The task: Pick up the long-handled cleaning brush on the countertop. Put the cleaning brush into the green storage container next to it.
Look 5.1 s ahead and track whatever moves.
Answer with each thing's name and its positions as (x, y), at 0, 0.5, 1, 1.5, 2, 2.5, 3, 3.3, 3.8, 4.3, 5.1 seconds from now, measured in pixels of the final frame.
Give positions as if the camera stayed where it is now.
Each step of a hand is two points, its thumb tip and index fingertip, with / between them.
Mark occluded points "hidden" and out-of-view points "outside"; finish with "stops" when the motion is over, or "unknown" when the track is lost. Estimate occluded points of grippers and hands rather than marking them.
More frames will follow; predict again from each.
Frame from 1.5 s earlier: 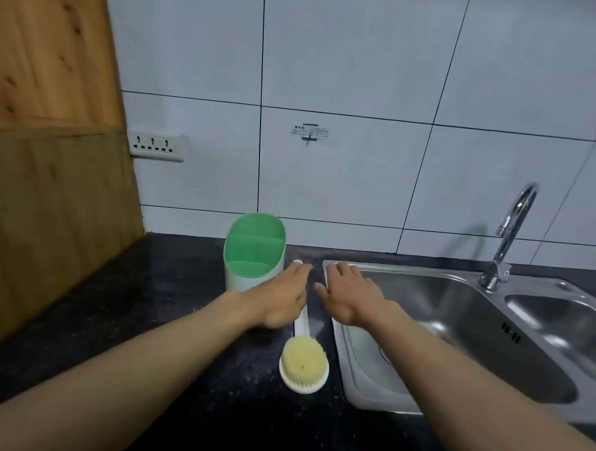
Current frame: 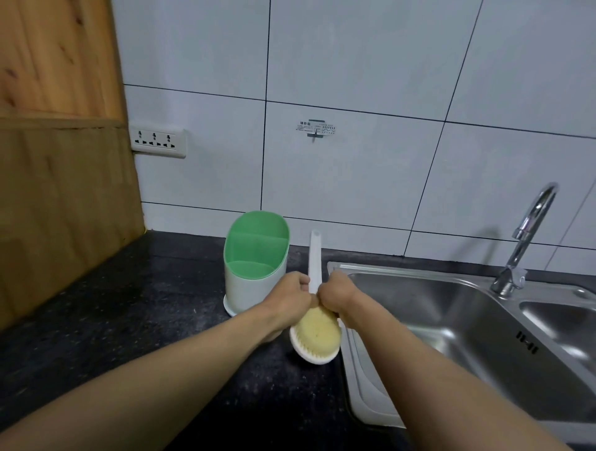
white long-handled brush with yellow bristles: (315, 286) (314, 192) (317, 145) (298, 148) (298, 162) (295, 181) (291, 189) (292, 187) (288, 193) (287, 198) (284, 199)
left hand: (317, 302)/(313, 283) (293, 223)/(297, 230) (281, 187)/(282, 191) (268, 198)/(271, 198) (266, 214)/(270, 216) (272, 213)/(270, 220) (270, 221)/(264, 226) (276, 218)/(269, 223) (274, 226)/(265, 232) (276, 220)/(268, 226) (276, 222)/(263, 230)
right hand: (321, 292)/(317, 285) (320, 221)/(316, 216) (312, 162)/(308, 158) (293, 169)/(289, 162) (292, 182)/(287, 179) (291, 201)/(289, 199) (289, 213)/(289, 213) (288, 200)/(289, 197) (284, 211)/(285, 217) (284, 220)/(284, 221) (284, 222)/(287, 222)

